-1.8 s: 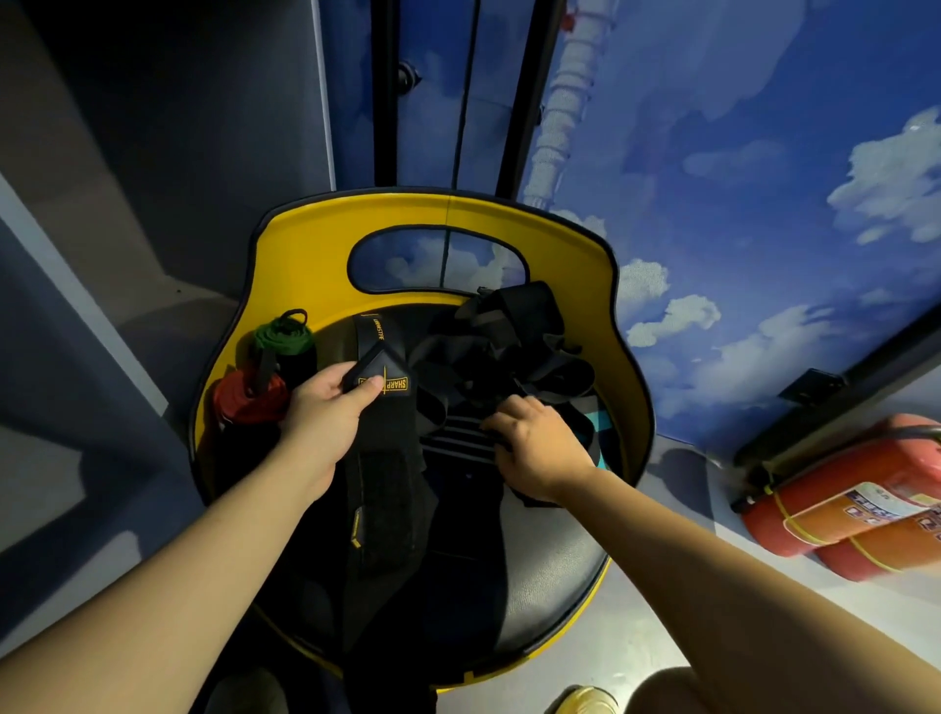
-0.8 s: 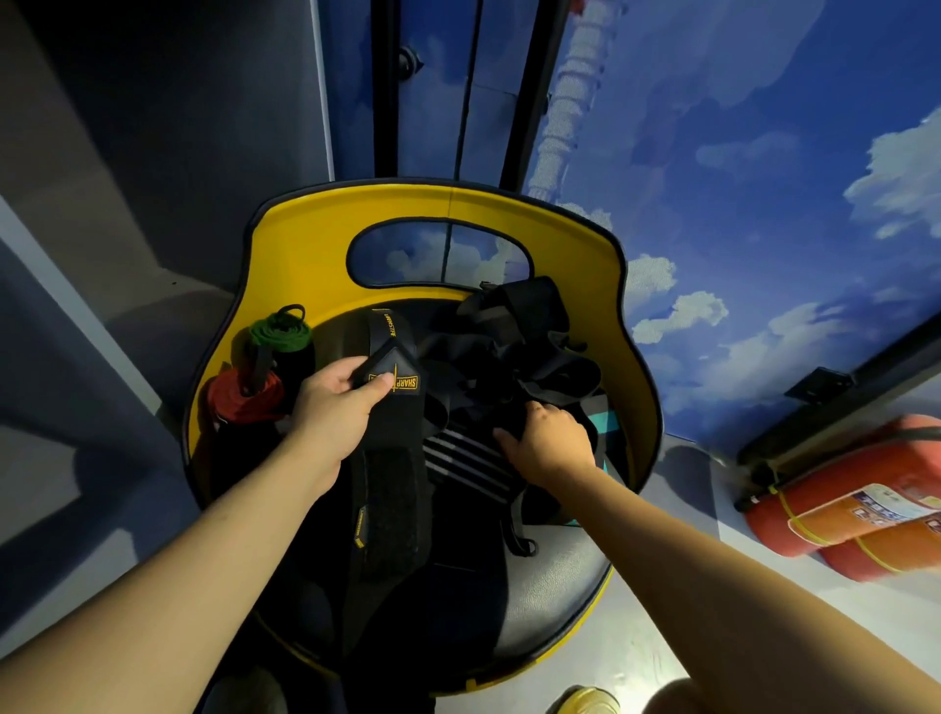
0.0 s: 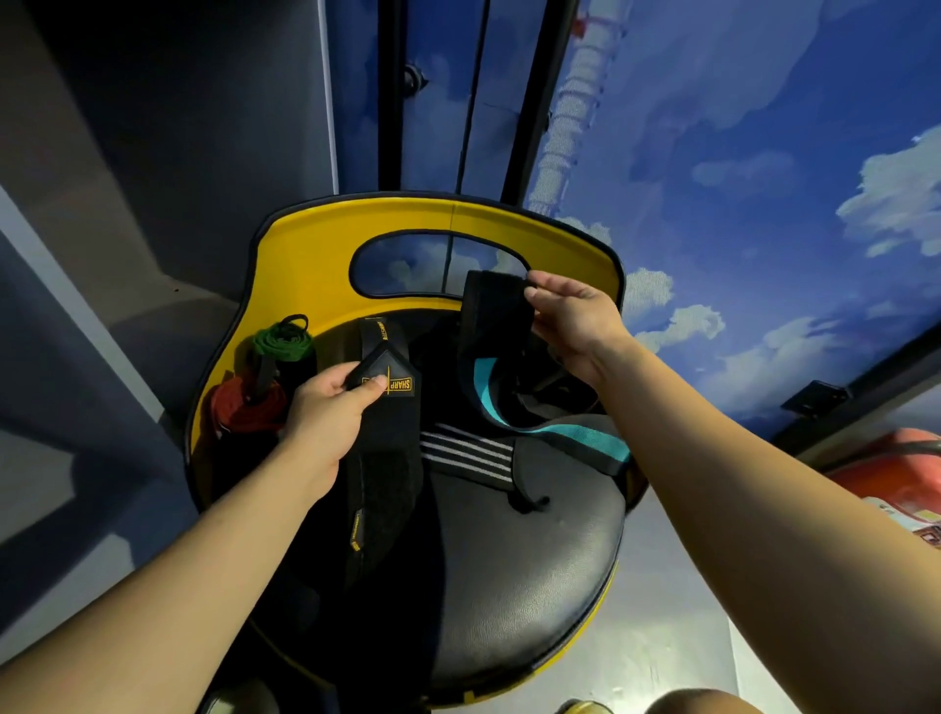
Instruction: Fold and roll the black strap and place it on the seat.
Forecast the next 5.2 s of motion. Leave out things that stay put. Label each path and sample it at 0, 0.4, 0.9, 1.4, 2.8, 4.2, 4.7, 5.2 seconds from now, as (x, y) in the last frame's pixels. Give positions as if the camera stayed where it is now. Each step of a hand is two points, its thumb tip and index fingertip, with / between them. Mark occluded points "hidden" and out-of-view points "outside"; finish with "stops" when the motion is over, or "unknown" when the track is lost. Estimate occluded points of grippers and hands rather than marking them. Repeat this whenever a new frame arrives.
black wrist strap with yellow logo: (385, 464) (386, 460) (400, 447) (404, 435) (370, 440) (357, 441) stops
black wrist strap with yellow logo: hidden hidden hidden hidden (467, 347) (469, 396) (454, 401) (462, 410)
black and teal wrist strap: (500, 397) (485, 392) (412, 448) stops
left hand: (391, 371)/(372, 357) (391, 369)/(371, 355) (401, 365)/(399, 349) (405, 353)/(404, 337) (370, 344)/(349, 333) (354, 351)/(343, 337) (335, 351)/(336, 336) (331, 351)/(336, 338)
right hand: (527, 293)/(525, 275) (488, 408)/(483, 393) (522, 373)/(511, 375) (552, 367)/(557, 345) (481, 378)/(483, 366) (501, 402)/(493, 394) (418, 386)/(436, 375) (429, 373)/(440, 361)

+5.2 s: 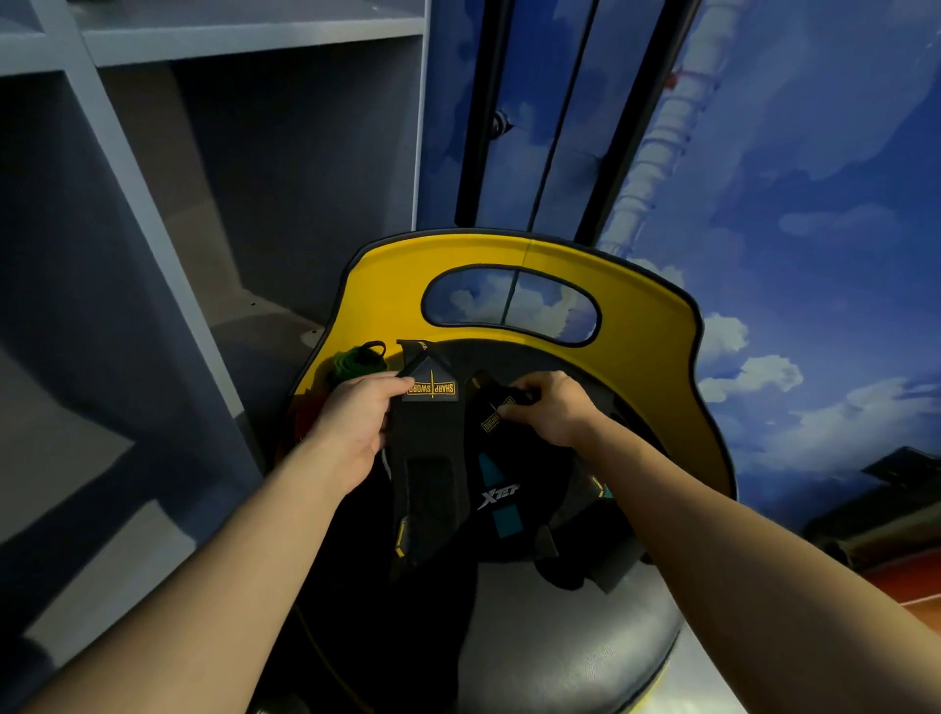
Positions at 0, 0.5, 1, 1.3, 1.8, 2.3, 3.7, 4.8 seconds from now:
black wrist strap with yellow logo: (429, 468) (429, 472) (431, 459) (447, 464) (451, 489) (452, 488) (476, 375) (461, 402)
black wrist strap with yellow logo: (529, 449) (543, 424) (577, 419) (580, 424) (576, 428) (586, 429) (578, 378) (563, 394)
left hand: (412, 381)/(417, 369) (410, 383)/(419, 368) (428, 361)/(438, 346) (457, 367)/(464, 347) (518, 378)/(483, 349) (471, 373)/(472, 368) (493, 252)/(521, 218) (535, 276)/(522, 254)
right hand: (499, 409)/(509, 396) (540, 372)/(544, 360) (580, 368)/(574, 346) (576, 370)/(562, 351) (564, 361)/(552, 351) (579, 353)/(567, 343) (585, 241)/(560, 231) (564, 354)/(597, 339)

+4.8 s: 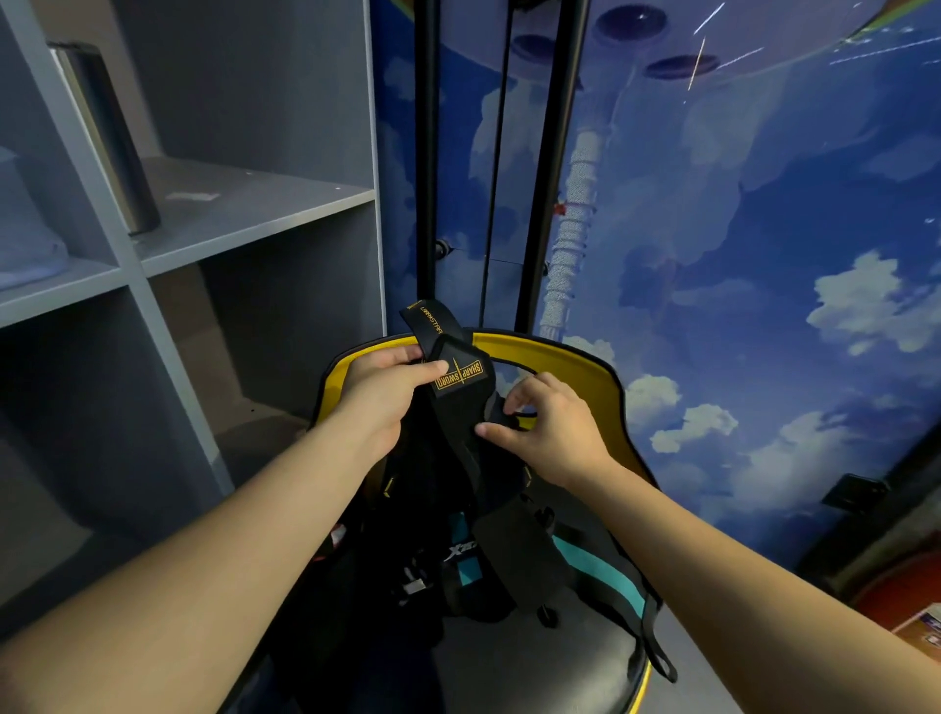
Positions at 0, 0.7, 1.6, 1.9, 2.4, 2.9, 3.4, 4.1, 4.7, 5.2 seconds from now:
black wrist strap with yellow logo: (404, 471) (409, 473) (384, 466) (383, 462) (422, 496) (440, 509) (475, 482) (470, 503) (433, 471) (466, 549)
black wrist strap with yellow logo: (482, 456) (487, 459) (475, 450) (478, 443) (500, 480) (487, 511) (499, 484) (492, 505) (441, 471) (474, 550)
left hand: (450, 371)/(441, 355) (453, 376)/(446, 361) (427, 355)/(413, 332) (425, 334)/(401, 302) (421, 283)/(398, 218) (381, 258)/(396, 228) (373, 170)/(414, 109) (465, 55)/(459, 29) (379, 29)/(332, 33) (422, 159)/(437, 181)
right hand: (478, 425)/(506, 410) (505, 411)/(504, 411) (519, 366)/(507, 383) (463, 312)/(461, 327) (479, 263)/(517, 242) (517, 273)/(519, 254) (570, 42)/(548, 31) (575, 15)/(580, 9) (566, 56)/(523, 59) (585, 153)/(532, 188)

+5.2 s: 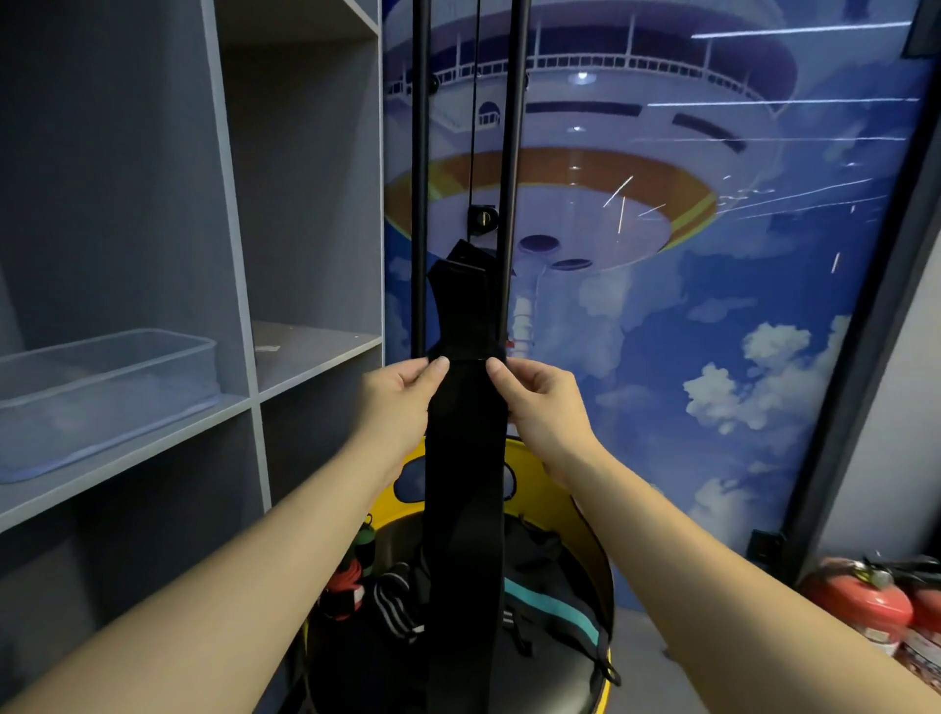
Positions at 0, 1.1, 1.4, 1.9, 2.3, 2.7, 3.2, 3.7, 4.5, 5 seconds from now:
black wrist strap with yellow logo: (463, 501) (447, 624) (445, 606) (434, 573) (436, 591) (435, 625) (438, 652) stops
black wrist strap with yellow logo: (466, 501) (449, 624) (446, 605) (435, 573) (437, 591) (436, 624) (439, 652) stops
left hand: (443, 359)/(445, 361) (431, 509)/(431, 513) (426, 497)/(426, 500) (420, 493)/(415, 495) (405, 510)/(412, 510) (402, 538)/(404, 537) (402, 606)/(409, 604) outside outside outside
right hand: (492, 360)/(479, 365) (459, 504)/(460, 509) (451, 493)/(452, 500) (441, 489)/(443, 497) (450, 513)/(442, 512) (455, 528)/(447, 522) (464, 604)/(453, 591) outside/(460, 699) outside outside

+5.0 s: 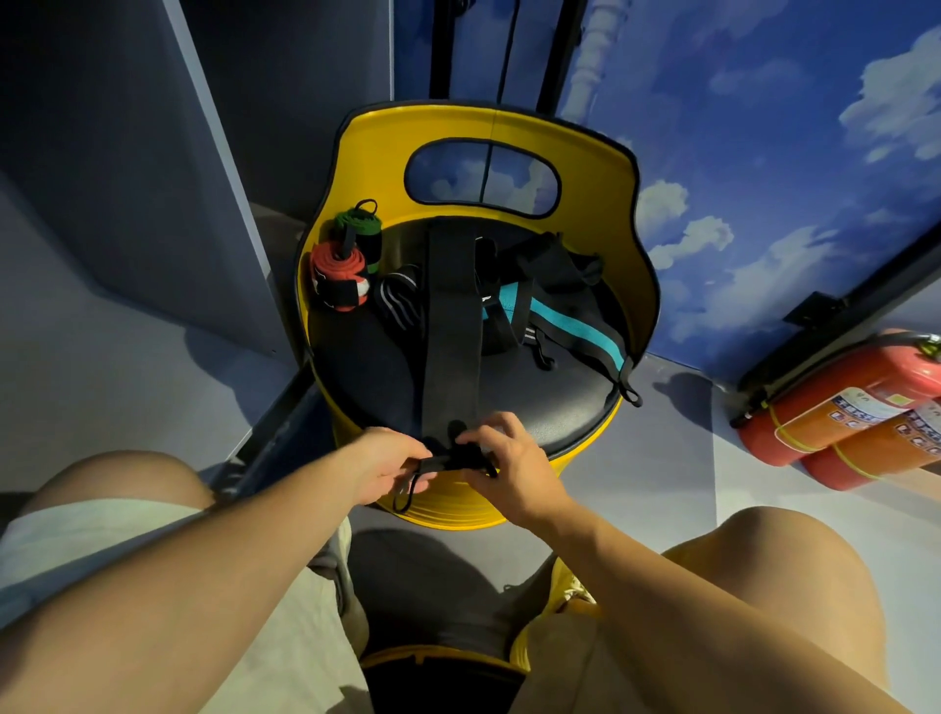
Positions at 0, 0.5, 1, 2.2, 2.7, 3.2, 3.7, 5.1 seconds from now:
black wrist strap with yellow logo: (453, 353) (455, 350) (455, 349) (455, 348) (456, 341) (457, 338) (454, 338) (453, 330)
black wrist strap with yellow logo: (453, 353) (455, 350) (455, 349) (455, 348) (456, 341) (457, 338) (454, 338) (453, 330)
left hand: (424, 459)/(425, 457) (438, 445)/(435, 439) (434, 442)/(436, 434) (444, 448)/(439, 424) (435, 427)/(435, 419) (437, 415)/(434, 412) (438, 426)/(435, 398) (425, 392)/(419, 379)
right hand: (462, 471)/(460, 440) (465, 448)/(456, 435) (464, 442)/(459, 430) (469, 444)/(465, 429) (472, 423)/(479, 413) (468, 427)/(477, 415) (477, 431)/(475, 407) (476, 398)/(481, 385)

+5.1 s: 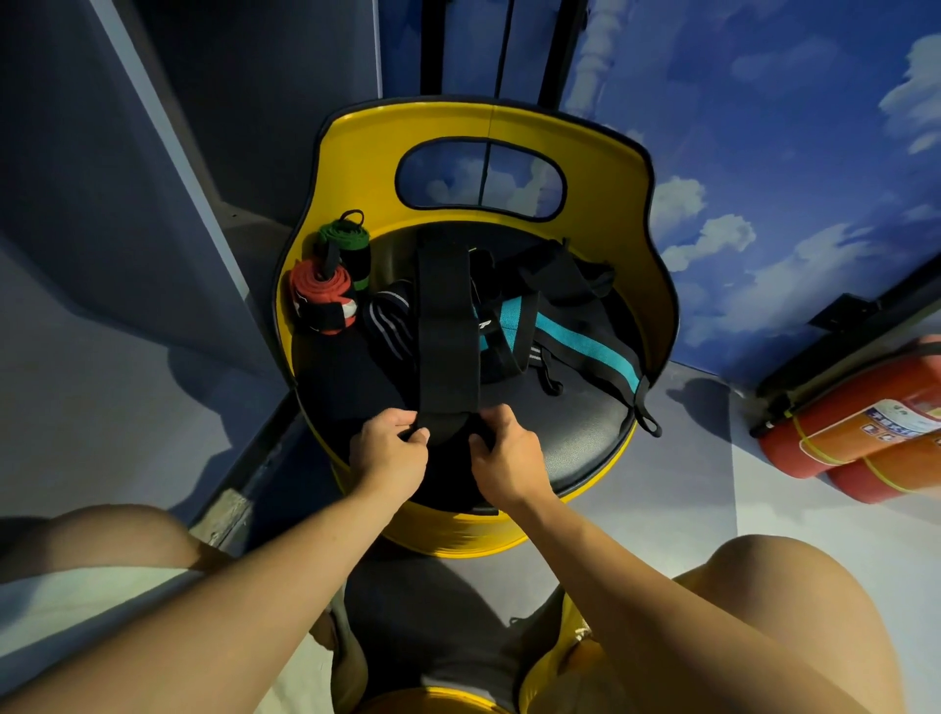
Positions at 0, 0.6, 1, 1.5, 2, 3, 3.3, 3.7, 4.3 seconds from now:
left hand: (419, 428)/(411, 411) (426, 392)/(420, 391) (429, 448)/(416, 412) (426, 400)/(410, 406) (429, 381)/(416, 388) (424, 387)/(408, 388) (436, 424)/(415, 399) (426, 431)/(409, 406) (426, 372)/(417, 384)
right hand: (475, 433)/(481, 416) (474, 397)/(479, 398) (468, 451)/(483, 420) (466, 406)/(478, 413) (469, 382)/(476, 387) (458, 388)/(472, 392) (464, 400)/(477, 402) (461, 438)/(470, 415) (465, 378)/(476, 382)

